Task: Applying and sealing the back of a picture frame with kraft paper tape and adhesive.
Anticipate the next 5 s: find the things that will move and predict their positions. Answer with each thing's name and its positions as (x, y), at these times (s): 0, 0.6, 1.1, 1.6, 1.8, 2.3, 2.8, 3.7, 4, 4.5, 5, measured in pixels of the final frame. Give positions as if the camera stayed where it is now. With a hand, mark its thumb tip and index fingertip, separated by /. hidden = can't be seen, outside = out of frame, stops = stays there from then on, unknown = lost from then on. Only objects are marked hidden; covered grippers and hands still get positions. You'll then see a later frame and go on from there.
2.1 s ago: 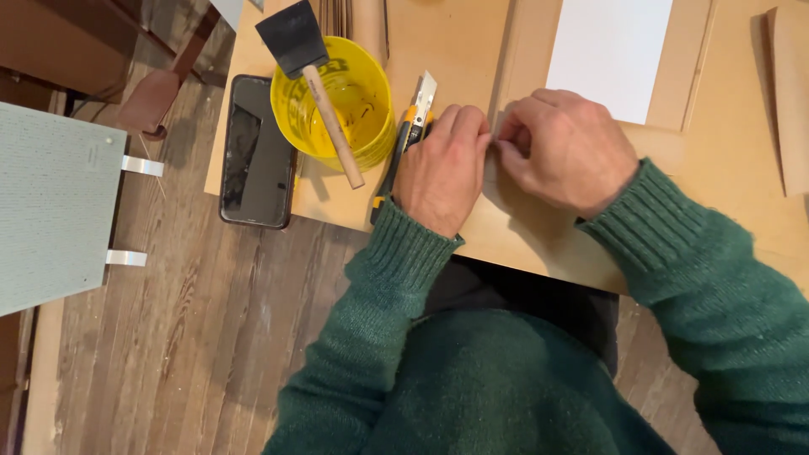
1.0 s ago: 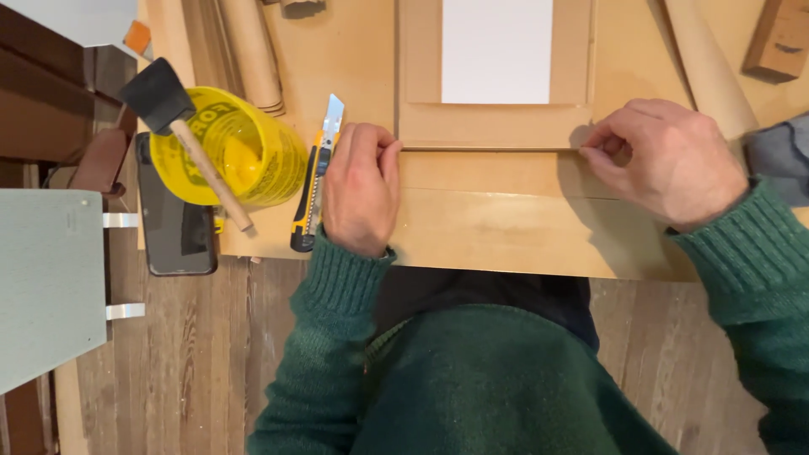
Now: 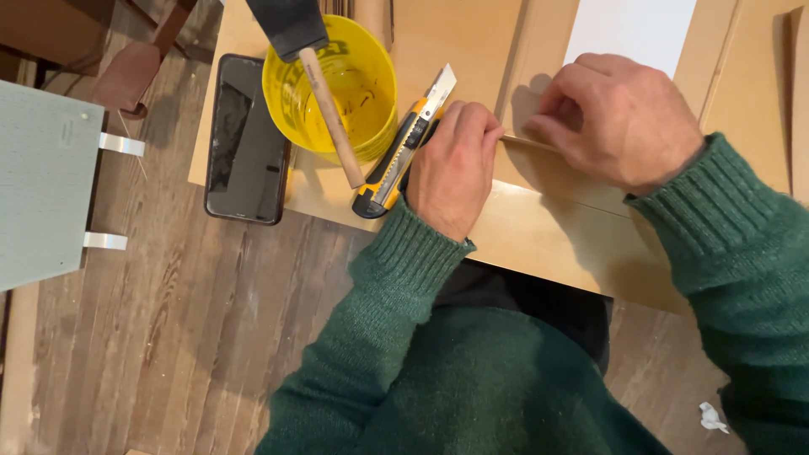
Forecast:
left hand: (502, 131)/(487, 128) (499, 129)/(486, 126) (499, 129)/(489, 125) (496, 128)/(484, 129) (491, 141)/(478, 142) stops
right hand: (533, 123)/(559, 110) (516, 130)/(543, 114) (552, 141)/(590, 118) (532, 113)/(522, 97) (532, 122)/(524, 106) (524, 97)/(519, 82) (517, 94)/(518, 83) (536, 83)/(530, 75) (542, 82)/(527, 72) (526, 94)/(514, 75) (529, 91)/(519, 73)

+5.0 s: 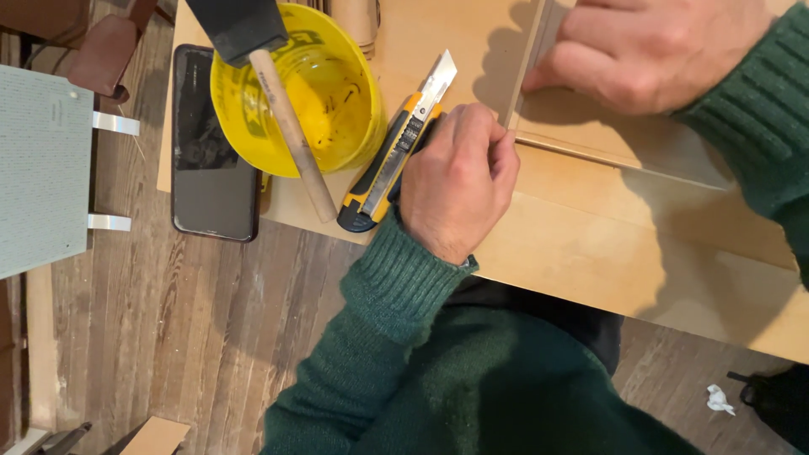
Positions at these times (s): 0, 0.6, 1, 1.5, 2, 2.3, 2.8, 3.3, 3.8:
left hand: (509, 136)/(490, 138) (507, 140)/(490, 142) (507, 146)/(496, 145) (524, 144)/(507, 152) (525, 144)/(508, 152) (523, 145)/(505, 153) (526, 142)/(509, 150) (520, 142)/(506, 149) (519, 143)/(504, 148)
right hand: (557, 78)/(545, 55) (551, 130)/(577, 118) (532, 147)/(549, 146) (699, 187)/(717, 196) (708, 174)/(782, 183) (740, 184)/(770, 199) (745, 179)/(765, 199) (751, 154)/(759, 173) (747, 161)/(764, 172)

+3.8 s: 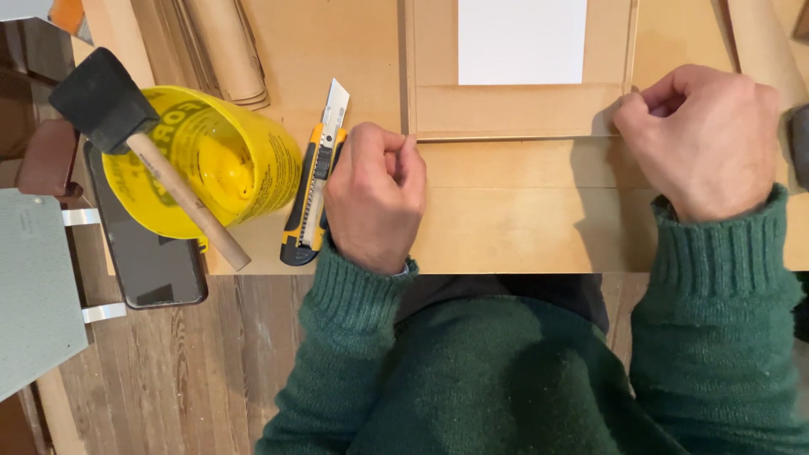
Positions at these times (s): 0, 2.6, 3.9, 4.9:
gray cloth: (801, 145) (754, 129) (638, 135) (641, 94)
left hand: (408, 143)/(394, 152) (441, 184)/(431, 179) (432, 157)/(388, 56) (428, 159)/(391, 63)
right hand: (634, 98)/(655, 103) outside/(781, 95) (705, 94)/(679, 89) (626, 76)/(664, 52)

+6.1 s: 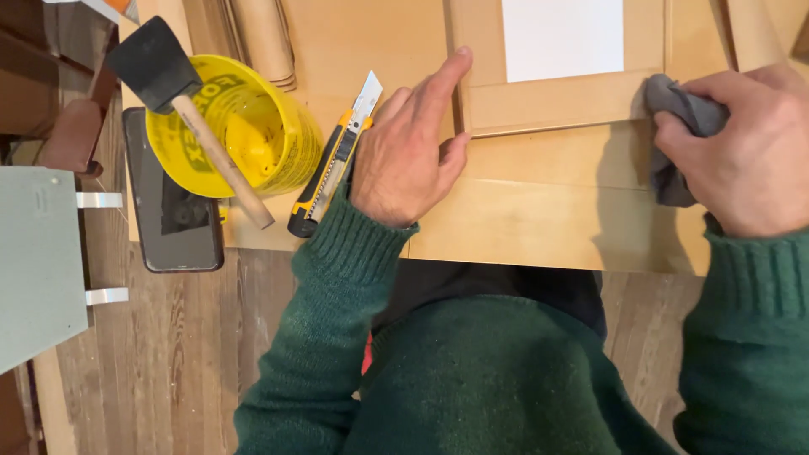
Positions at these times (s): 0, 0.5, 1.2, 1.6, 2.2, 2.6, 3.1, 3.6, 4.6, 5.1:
picture frame with white backing and kraft tape border: (562, 25) (562, 25) (562, 25) (562, 25) (562, 25) (562, 25) (562, 25) outside (742, 123) (580, 325)
gray cloth: (679, 126) (532, 141) hidden hidden hidden hidden hidden hidden outside outside
left hand: (461, 139)/(458, 51) (465, 139)/(464, 49) (459, 139)/(451, 76) (478, 114)/(447, 132) (479, 117)/(451, 129) (476, 117)/(451, 131) (414, 16)/(423, 8) outside (645, 97)/outside (589, 273)/(568, 202)
right hand: (668, 117)/(697, 97) (525, 152)/(533, 115) (767, 155)/(782, 136) (765, 154)/(770, 152) (676, 122)/(710, 118) (681, 109)/(710, 114) outside outside outside outside/(588, 371)

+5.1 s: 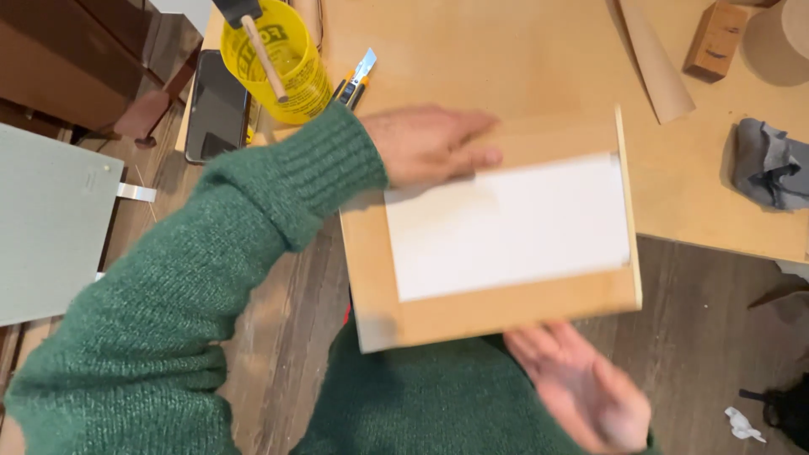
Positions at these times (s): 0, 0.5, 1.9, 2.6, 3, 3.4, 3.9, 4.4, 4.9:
picture frame with white backing and kraft tape border: (506, 225) (541, 319) (487, 29) (471, 41) (470, 59) stops
strip of kraft paper tape: (655, 57) (655, 57) (655, 57) (655, 57) (621, 3) (502, 180) (511, 196) (503, 190) (503, 190)
left hand: (497, 161)/(493, 131) (555, 257)/(553, 204) outside outside (429, 17)/outside (486, 140)/(484, 132) (452, 143)/(451, 130) (414, 134)/(407, 121) (332, 145)/(333, 151)
right hand: (602, 365)/(536, 301) (684, 322)/(679, 277) (542, 63)/(558, 47) (512, 65)/(557, 35) (586, 53)/(620, 16) (545, 177)/(526, 147) (575, 176)/(603, 154) (596, 156)/(620, 149) (335, 129)/(294, 104)

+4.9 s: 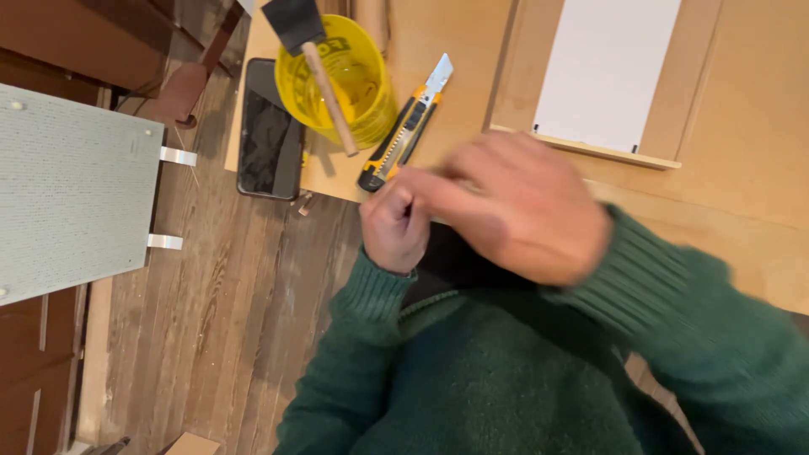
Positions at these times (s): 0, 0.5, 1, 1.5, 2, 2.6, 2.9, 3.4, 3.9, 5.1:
strip of kraft paper tape: (580, 225) (580, 225) (580, 225) (580, 225) (599, 225) (604, 235) (593, 241) (603, 238) (608, 232) (665, 251)
black foam brush with wooden handle: (317, 68) outside (314, 55) (428, 8) (627, 215) (799, 292) (621, 225) (719, 257) (783, 287) (675, 254)
left hand: (423, 190)/(422, 196) (427, 176)/(419, 185) (422, 174)/(412, 185) (424, 174)/(415, 183) (517, 238)/(532, 205) (519, 247)/(530, 212) (520, 245)/(532, 214) (520, 245)/(531, 220) (501, 239)/(504, 221) (425, 179)/(415, 136)
right hand: (446, 201)/(406, 171) (322, 75)/(308, 41) (285, 58)/(299, 44) (424, 31)/(431, 10) (644, 205)/(650, 206) outside (642, 236)/(636, 223) (752, 268)/(750, 262) outside (697, 258)/(698, 249)

